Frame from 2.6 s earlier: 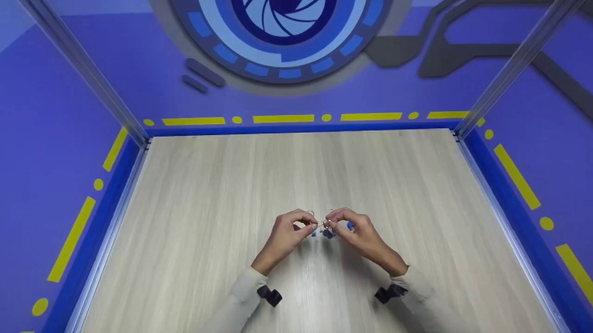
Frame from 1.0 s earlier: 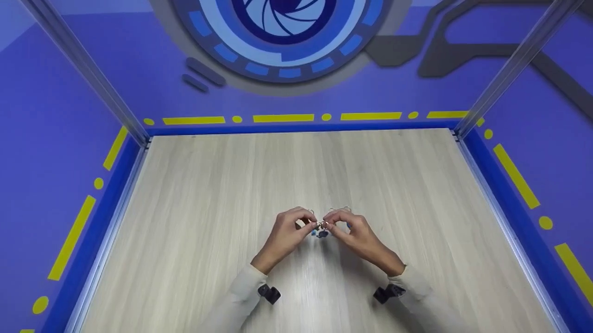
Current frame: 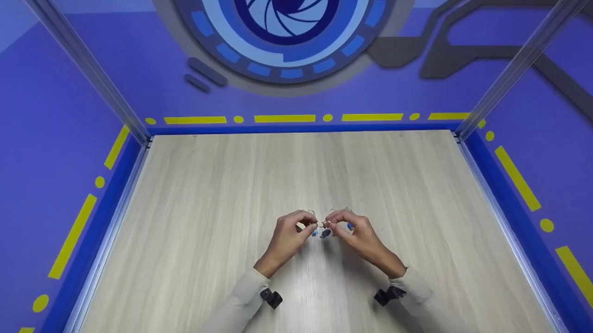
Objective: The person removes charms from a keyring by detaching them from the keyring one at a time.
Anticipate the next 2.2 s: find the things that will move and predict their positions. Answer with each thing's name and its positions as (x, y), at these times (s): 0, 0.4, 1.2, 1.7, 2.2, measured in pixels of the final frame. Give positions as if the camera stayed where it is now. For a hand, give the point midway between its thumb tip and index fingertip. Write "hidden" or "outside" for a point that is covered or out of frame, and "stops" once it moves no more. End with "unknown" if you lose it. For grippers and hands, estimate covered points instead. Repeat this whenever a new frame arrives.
small metal keyring with clasp: (320, 225) (319, 225) (304, 225) (296, 233) (293, 222)
dark blue charm with ring: (325, 232) (325, 232) (349, 236) (364, 233) (363, 228)
left hand: (321, 227) (321, 225) (306, 224) (297, 233) (296, 225)
right hand: (332, 230) (332, 230) (354, 232) (372, 228) (366, 217)

